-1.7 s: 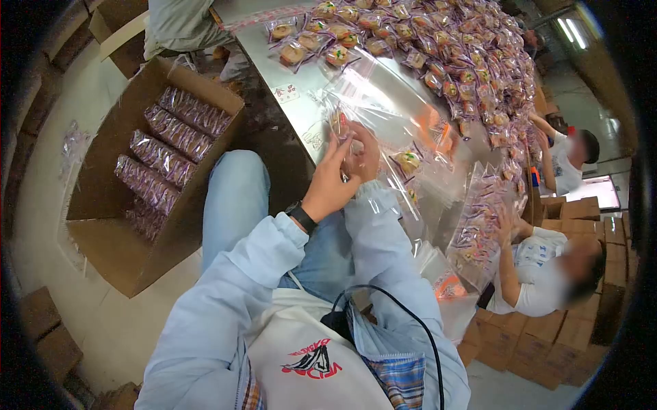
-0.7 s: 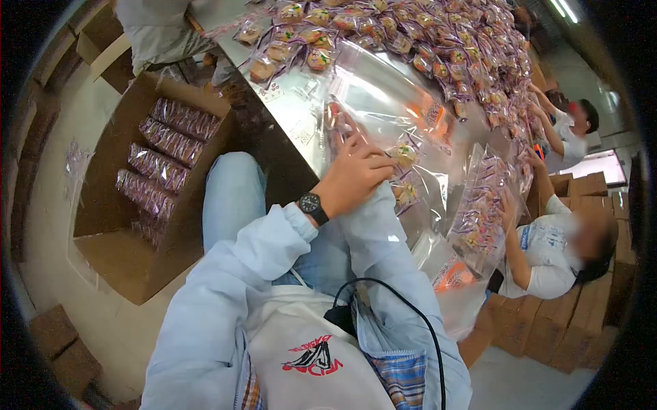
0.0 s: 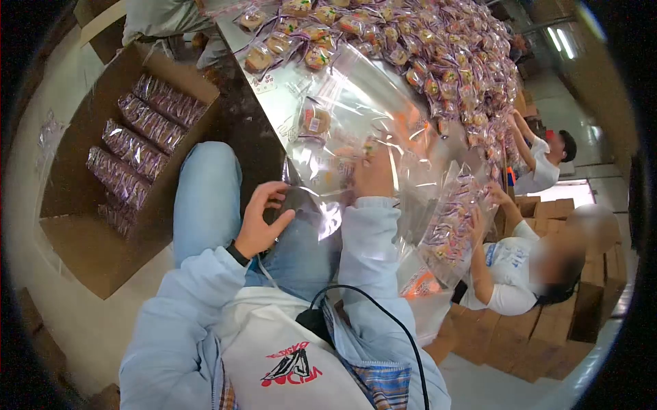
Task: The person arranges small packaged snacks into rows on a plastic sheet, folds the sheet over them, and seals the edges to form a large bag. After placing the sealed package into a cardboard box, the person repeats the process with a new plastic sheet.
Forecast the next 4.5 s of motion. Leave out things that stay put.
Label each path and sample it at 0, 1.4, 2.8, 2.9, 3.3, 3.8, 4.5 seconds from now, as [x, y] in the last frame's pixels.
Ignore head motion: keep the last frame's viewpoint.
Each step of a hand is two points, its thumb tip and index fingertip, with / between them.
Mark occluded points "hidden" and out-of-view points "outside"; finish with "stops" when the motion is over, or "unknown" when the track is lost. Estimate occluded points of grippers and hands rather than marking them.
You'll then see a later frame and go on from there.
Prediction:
purple-wrapped snack cake: [372, 152] [337, 121] [328, 119] stops
purple-wrapped snack cake: [387, 192] [387, 192] [387, 192] [387, 192] [387, 192] [388, 198] [363, 154]
left hand: [291, 212]/[283, 183] [307, 145]/[309, 121] [318, 115]/[300, 102] [314, 116]/[297, 105] [303, 113]/[291, 100] [262, 165]/[263, 160] [278, 180]/[280, 177]
right hand: [363, 153]/[389, 131] [312, 138]/[328, 117] [325, 131]/[340, 118] [327, 132]/[339, 121] [336, 144]/[353, 125] [368, 199]/[388, 189] [348, 158]/[367, 152]

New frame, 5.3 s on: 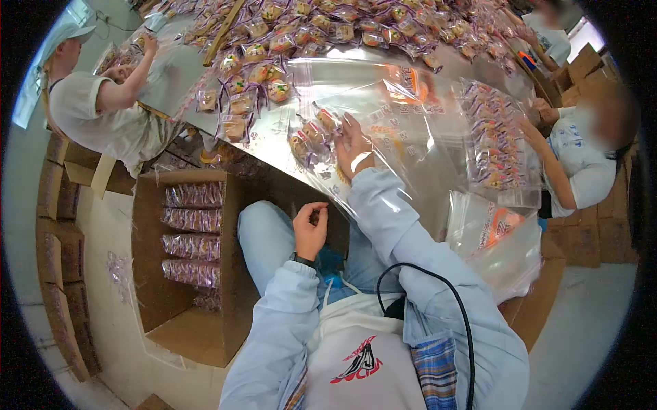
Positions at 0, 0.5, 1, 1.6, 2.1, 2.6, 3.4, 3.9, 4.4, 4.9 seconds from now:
clear printed plastic bag: [359, 154] [362, 162] [353, 164] [355, 162] [354, 166] [355, 157] [345, 164] [354, 159] [362, 161] [362, 161]
purple-wrapped snack cake: hidden hidden hidden hidden hidden hidden [251, 189] [295, 260] [388, 291] [372, 284]
purple-wrapped snack cake: hidden hidden hidden hidden hidden hidden [243, 145] [302, 216] [407, 244] [372, 236]
purple-wrapped snack cake: hidden hidden hidden hidden [309, 72] [317, 75] [218, 149] [265, 219] [402, 249] [431, 221]
purple-wrapped snack cake: [233, 128] [233, 128] [234, 127] [239, 106] hidden hidden [244, 230] [291, 287] [366, 309] [361, 302]
left hand: [323, 208]/[324, 204] [308, 206]/[308, 202] [262, 133]/[239, 118] [278, 102]/[256, 89] [301, 98]/[305, 63] [317, 89]/[326, 75] [220, 172]/[230, 163] [264, 244]/[280, 227] [377, 272]/[385, 261] [363, 266]/[366, 240]
right hand: [337, 139]/[347, 114] [374, 171]/[380, 151] [347, 140]/[349, 127] [355, 137]/[361, 119] [359, 134]/[363, 124] [359, 133]/[364, 120] [347, 138]/[349, 126] [396, 205]/[392, 193] [415, 280]/[441, 217] [404, 236]/[434, 203]

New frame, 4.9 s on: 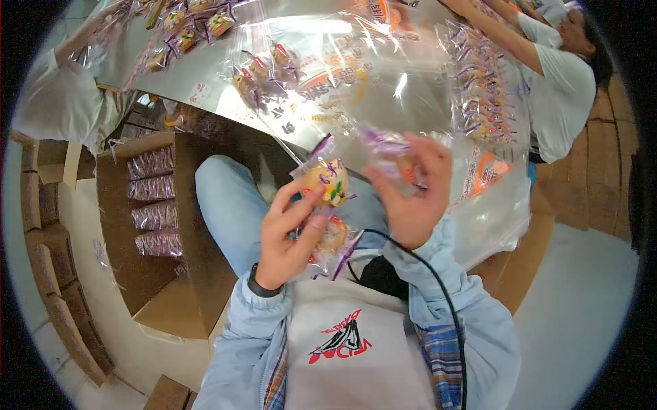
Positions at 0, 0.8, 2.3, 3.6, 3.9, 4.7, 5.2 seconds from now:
clear printed plastic bag: [313, 92] [313, 92] [313, 92] [326, 105] [315, 92] [307, 81] [299, 86]
purple-wrapped snack cake: [331, 241] [297, 233] [373, 296] [319, 87] [318, 78] [308, 41] [288, 45]
purple-wrapped snack cake: [326, 181] [357, 163] [393, 287] [332, 94] [314, 93] [295, 81] [295, 81]
purple-wrapped snack cake: [398, 159] [405, 160] [414, 277] [350, 84] [350, 60] [351, 52] [348, 45]
purple-wrapped snack cake: [323, 261] [299, 262] [342, 322] hidden hidden hidden hidden
left hand: [319, 218]/[318, 186] [288, 211]/[280, 173] [354, 300]/[359, 276] [315, 146]/[312, 129] [310, 147]/[307, 127] [310, 130]/[307, 115] [305, 137]/[300, 120]
right hand: [365, 178]/[400, 135] [381, 197]/[391, 112] [409, 312]/[370, 271] [333, 98]/[344, 70] [337, 67]/[359, 41] [322, 68]/[330, 46] [298, 48]/[314, 25]

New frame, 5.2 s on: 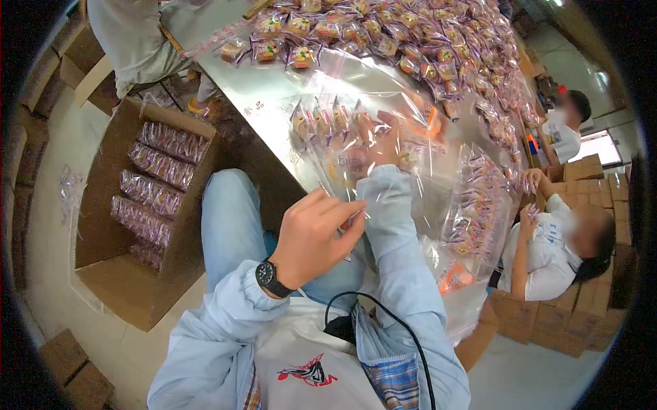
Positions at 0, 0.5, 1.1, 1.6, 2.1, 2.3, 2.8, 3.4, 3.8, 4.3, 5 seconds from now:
purple-wrapped snack cake: [363, 125] [357, 114] [357, 114] [349, 113] [343, 114] stops
purple-wrapped snack cake: [354, 160] [384, 135] [372, 118] [368, 108] [364, 108] [365, 109] [362, 110] stops
purple-wrapped snack cake: [406, 157] [406, 157] [406, 157] [406, 157] [406, 157] [406, 157] [406, 157] [402, 146] [386, 111] [377, 107] [374, 110]
purple-wrapped snack cake: hidden hidden [280, 218] hidden hidden hidden hidden hidden hidden hidden [251, 168]
left hand: [359, 220]/[363, 207] [352, 231]/[359, 218] [287, 175]/[286, 160] [279, 110]/[273, 102] [268, 110]/[264, 89] [268, 111]/[264, 90] [267, 110]/[265, 89] [267, 109]/[264, 90] [267, 109]/[265, 89] [267, 110]/[265, 90] [223, 99]/[237, 99]
right hand: [360, 124]/[381, 111] [374, 149]/[397, 139] [351, 124]/[371, 111] [349, 126]/[368, 107] [366, 127]/[370, 112] [364, 125]/[374, 112] [350, 132]/[355, 110] [385, 158]/[407, 145] [377, 128]/[395, 111] [374, 128]/[387, 113] [363, 236]/[364, 226]

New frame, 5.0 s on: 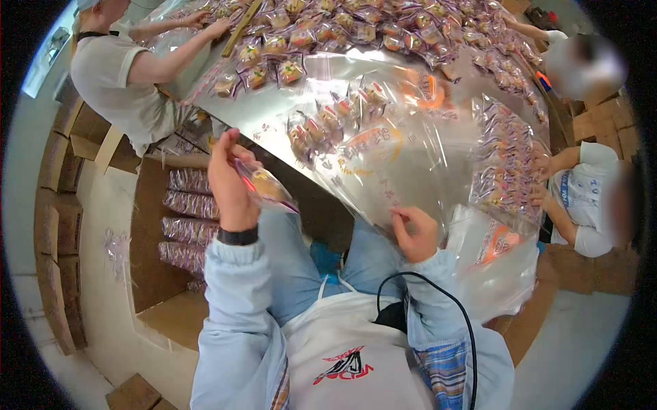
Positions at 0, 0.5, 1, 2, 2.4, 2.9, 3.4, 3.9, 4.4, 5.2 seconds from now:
clear printed plastic bag: [370, 154] [398, 169] [398, 169] [387, 149] [367, 134] [355, 146] [358, 149] [370, 158] [386, 189] [391, 189]
purple-wrapped snack cake: [300, 141] [300, 141] [300, 141] [300, 141] [300, 141] [300, 141] [300, 141] [300, 141] [311, 127] [297, 116]
purple-wrapped snack cake: [375, 94] [375, 94] [375, 94] [375, 94] [375, 94] [375, 94] [375, 94] [375, 94] [375, 94] [385, 118]
purple-wrapped snack cake: [265, 186] [398, 258] [470, 246] [411, 186] [403, 99] [390, 87] [381, 94] [381, 94] [381, 94] [421, 147]
left hand: [223, 135]/[236, 131] [356, 248]/[364, 228] [414, 216]/[429, 181] [382, 169]/[382, 164] [377, 178]/[381, 167] [374, 204]/[378, 192] [325, 201]/[324, 191] [321, 208]/[299, 189] [297, 132]/[291, 119] [416, 171]/[427, 152]
right hand: [390, 220]/[389, 211] [377, 278]/[374, 242] [458, 262]/[470, 224] [401, 195]/[411, 177] [396, 110]/[411, 92] [392, 102]/[397, 83] [390, 130]/[393, 114] [427, 158]/[436, 146] [441, 203]/[444, 199] [426, 234]/[428, 230]

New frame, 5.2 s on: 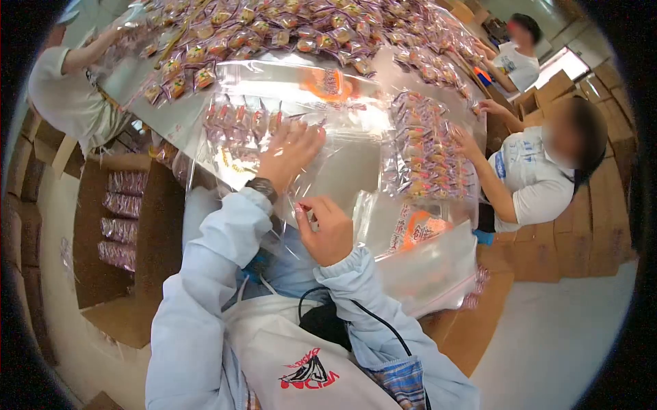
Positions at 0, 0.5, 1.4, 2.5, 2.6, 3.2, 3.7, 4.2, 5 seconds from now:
clear printed plastic bag: [267, 169] [259, 164] [245, 156] [235, 146] [236, 146] [248, 149] [249, 151] [246, 155] [241, 159]
purple-wrapped snack cake: [276, 123] [276, 123] [276, 130] [281, 146] [281, 145] [282, 127] [274, 125] [266, 127] [262, 127]
purple-wrapped snack cake: [284, 113] [291, 126] [284, 126] [280, 122] [281, 123] [288, 118] [284, 119] [275, 121] [272, 121]
purple-wrapped snack cake: [311, 133] [308, 135] [288, 124] hidden hidden [293, 110] [293, 116] [283, 122] [281, 120]
purple-wrapped snack cake: hidden hidden hidden [330, 43] [318, 43] [265, 232] [280, 183] [299, 174] [293, 168]
left hand: [303, 154]/[314, 136] [285, 142]/[292, 128] [290, 137]/[286, 121] [282, 133]/[284, 114] [284, 132]/[285, 114] [290, 125]/[292, 110] [292, 135]/[296, 115] [283, 136]/[288, 117] [284, 133]/[284, 115]
right hand: [300, 210]/[301, 206] [297, 212]/[300, 206] [300, 224]/[305, 214] [327, 50]/[323, 40] [312, 48]/[315, 39] [267, 225]/[267, 198] [267, 184]/[287, 153] [289, 182]/[313, 156] [276, 167]/[308, 154]

